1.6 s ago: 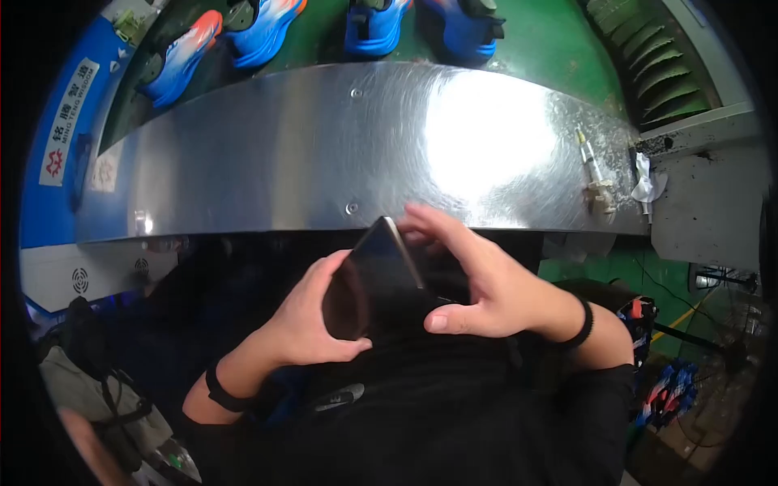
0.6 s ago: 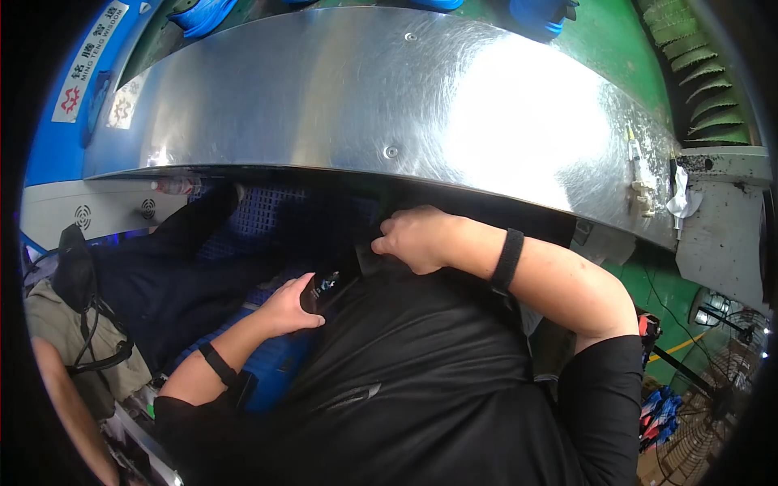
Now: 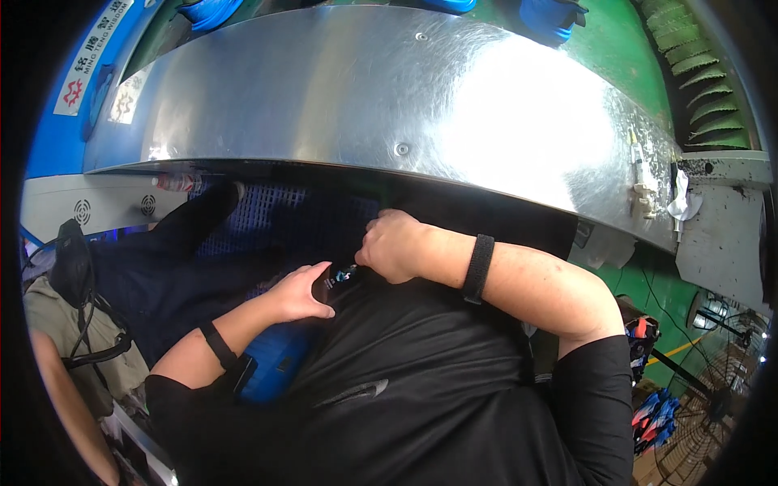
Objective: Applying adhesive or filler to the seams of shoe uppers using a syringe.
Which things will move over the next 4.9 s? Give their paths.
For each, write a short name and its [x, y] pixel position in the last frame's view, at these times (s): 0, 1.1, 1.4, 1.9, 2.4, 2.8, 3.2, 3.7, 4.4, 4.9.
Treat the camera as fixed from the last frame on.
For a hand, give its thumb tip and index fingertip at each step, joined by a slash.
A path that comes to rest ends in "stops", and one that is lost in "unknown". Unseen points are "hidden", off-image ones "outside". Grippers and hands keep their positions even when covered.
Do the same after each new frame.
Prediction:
syringe with tape-wrapped plunger: [641, 177] [641, 177] [641, 177] [636, 185] [631, 183] [656, 211] [654, 228] [647, 229] [709, 172] [679, 70]
orange and blue sneaker: [550, 17] [550, 17] [550, 17] [550, 17] [550, 17] outside [528, 70] [475, 99] [503, 102] [506, 107]
left hand: [332, 316]/[326, 263] [346, 254]/[352, 224] [330, 248]/[330, 223] [515, 37]/[515, 48] [567, 13]/[560, 46] [569, 3]/[568, 23] [558, 131]/[536, 173] [467, 11]/[455, 24] [534, 6]/outside [524, 63]/[530, 3]
right hand: [387, 263]/[374, 262] [369, 267]/[361, 262] [471, 249]/[466, 233] [631, 224]/[644, 176] [625, 235]/[630, 189] [637, 248]/[653, 212] [634, 261]/[651, 226] [633, 266]/[643, 228] [741, 321]/[722, 186] unknown

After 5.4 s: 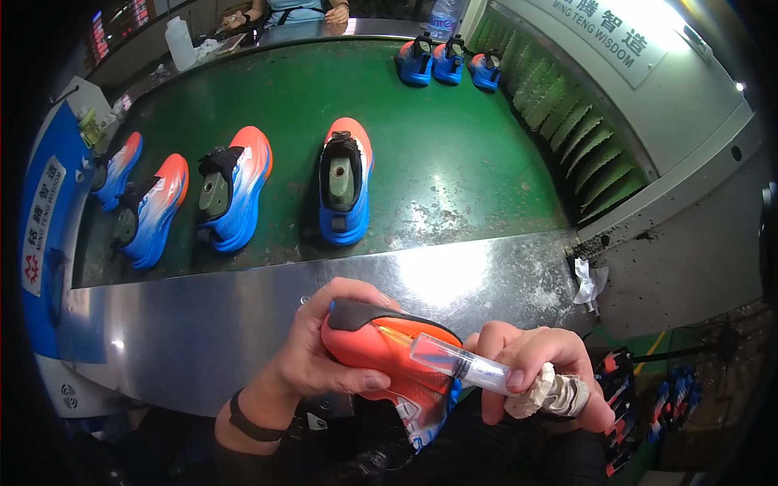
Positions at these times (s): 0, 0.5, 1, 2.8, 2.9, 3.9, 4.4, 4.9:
syringe with tape-wrapped plunger: [480, 371] [494, 372] [494, 371] [468, 401] [465, 400] [459, 428] [515, 465] [530, 460]
orange and blue sneaker: [391, 374] [389, 370] [389, 359] [311, 364] [307, 362] [376, 378] [397, 385] [420, 385]
left hand: [386, 389]/[383, 304] [376, 375]/[365, 287] [368, 351]/[358, 272] [232, 351]/[240, 332] [228, 350]/[235, 331] [375, 466]/[386, 419] [422, 448]/[444, 419] [446, 422]/[463, 404]
right hand: [615, 412]/[507, 388] [614, 425]/[516, 386] [592, 435]/[512, 383] [502, 458]/[480, 410] [495, 460]/[476, 411] outside/[465, 442] outside/[520, 481] outside/[537, 479]

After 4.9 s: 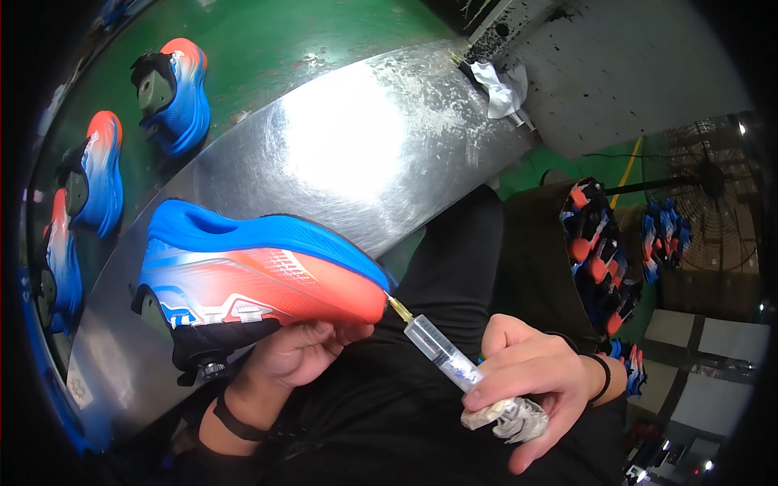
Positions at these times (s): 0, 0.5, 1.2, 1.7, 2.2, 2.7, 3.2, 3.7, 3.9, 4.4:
syringe with tape-wrapped plunger: [457, 367] [449, 373] [411, 369] [408, 361] [453, 296] [441, 208] [457, 200] [437, 179] [450, 175] [453, 166]
orange and blue sneaker: [253, 282] [255, 273] [249, 253] [249, 248] [216, 291] [252, 76] [322, 0] stops
orange and blue sneaker: [173, 97] [173, 97] [173, 97] [173, 97] [173, 97] [173, 97] [173, 97] [184, 76] [186, 145] [226, 209]
left hand: [327, 321]/[351, 289] [332, 308]/[348, 272] [315, 302]/[348, 263] [317, 291]/[349, 258] [269, 388]/[288, 326] [212, 143]/[222, 126] [260, 65]/[275, 77] [148, 108]/[165, 121] [128, 184]/[154, 226] [133, 180]/[141, 175]
right hand: [514, 476]/[470, 405] [480, 477]/[453, 412] [416, 412]/[406, 396] [412, 397]/[404, 387] [435, 361]/[439, 325] [426, 276]/[438, 222] [444, 274]/[458, 212] [417, 257]/[433, 192] [431, 246]/[447, 183] [446, 218]/[451, 154]

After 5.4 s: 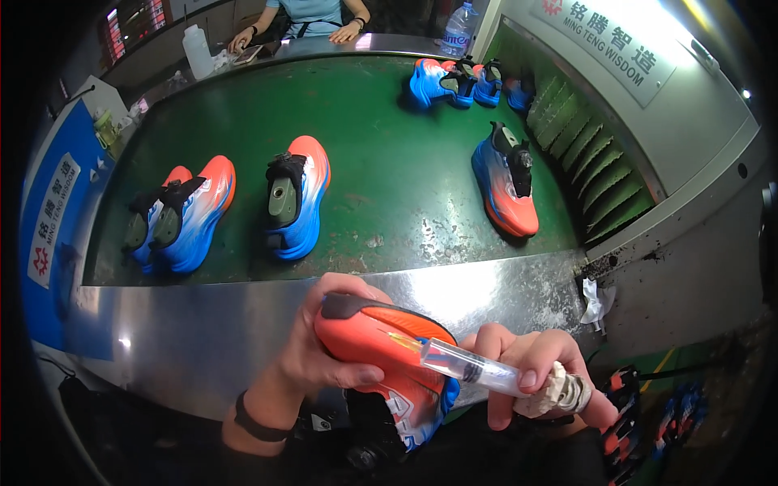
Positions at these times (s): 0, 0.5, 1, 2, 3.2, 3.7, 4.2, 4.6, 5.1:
syringe with tape-wrapped plunger: [492, 374] [477, 381] [491, 377] [474, 400] [442, 401] [439, 399] [466, 452] [519, 462] [529, 451]
orange and blue sneaker: [387, 371] [389, 376] [381, 371] [349, 342] [277, 362] [316, 367] [339, 365] [371, 361] [377, 357]
left hand: [383, 386]/[374, 296] [383, 397]/[370, 306] [378, 384]/[362, 290] [313, 286]/[325, 255] [217, 392]/[221, 363] [301, 444]/[304, 405] [362, 460]/[382, 415] [425, 432]/[445, 401] [447, 403]/[465, 386]
right hand: [622, 417]/[528, 389] [606, 441]/[494, 396] [606, 437]/[512, 392] [537, 456]/[482, 412] [455, 466]/[446, 414] [446, 469]/[439, 411] outside/[472, 469] outside/[524, 479] outside/[531, 470]

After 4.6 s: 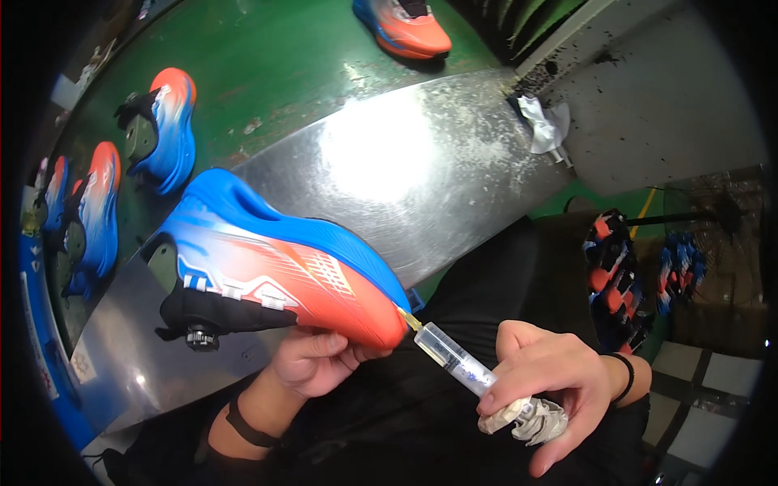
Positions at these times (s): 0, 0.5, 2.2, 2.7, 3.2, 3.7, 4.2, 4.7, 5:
syringe with tape-wrapped plunger: [472, 373] [487, 350] [472, 299] [498, 259] [500, 309] [469, 343] [448, 346] [491, 342] [498, 257]
orange and blue sneaker: [282, 267] [290, 258] [278, 211] [272, 218] [280, 220] [282, 222] [279, 231] [275, 240] [261, 270]
left hand: [338, 343]/[360, 291] [358, 293]/[378, 264] [314, 255]/[381, 235] [311, 258]/[381, 236] [321, 265]/[383, 235] [326, 270]/[383, 239] unknown
right hand: [526, 478]/[481, 406] [519, 462]/[493, 385] [438, 400]/[464, 349] [449, 370]/[494, 285] [506, 410]/[503, 337] [493, 443]/[474, 380] [463, 422]/[455, 378] [473, 412]/[481, 377] [478, 350]/[497, 285]

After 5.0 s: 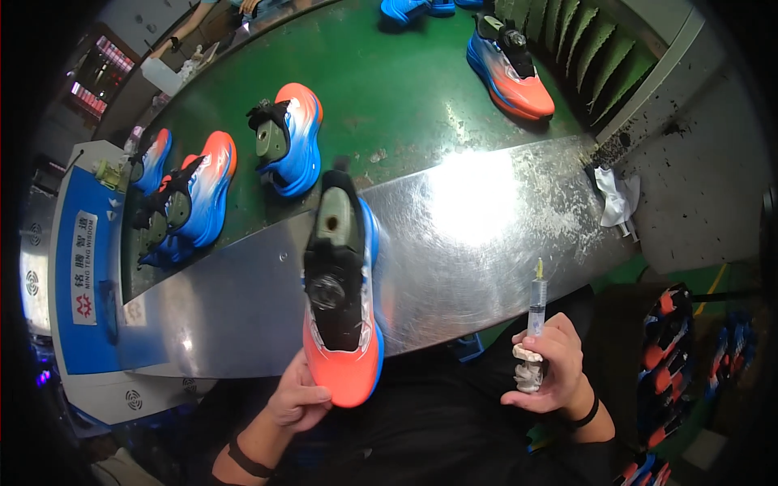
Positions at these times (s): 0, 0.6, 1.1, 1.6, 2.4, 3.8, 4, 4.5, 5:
syringe with tape-wrapped plunger: [535, 323] [554, 306] [537, 280] [564, 259] [509, 289] [293, 308] [316, 304] [357, 317] [385, 342]
orange and blue sneaker: [340, 292] [445, 73] stops
orange and blue sneaker: [288, 140] [288, 140] [290, 133] [344, 245] [310, 269] [285, 302] [284, 292] [279, 287] [289, 283]
left hand: [328, 387]/[341, 338] [400, 158]/[411, 160] [253, 167]/[263, 180] [314, 320]/[308, 337] [251, 231]/[256, 177] [232, 309]/[231, 226] [228, 295]/[233, 218] [214, 270]/[238, 207] [213, 247]/[239, 215]
right hand: [498, 398]/[525, 347] [521, 367]/[544, 319] [509, 343]/[535, 288] [540, 310]/[559, 260] [531, 404]/[519, 290] [417, 483]/[291, 331] [432, 457]/[317, 322] [447, 432]/[364, 335] [456, 430]/[389, 359]

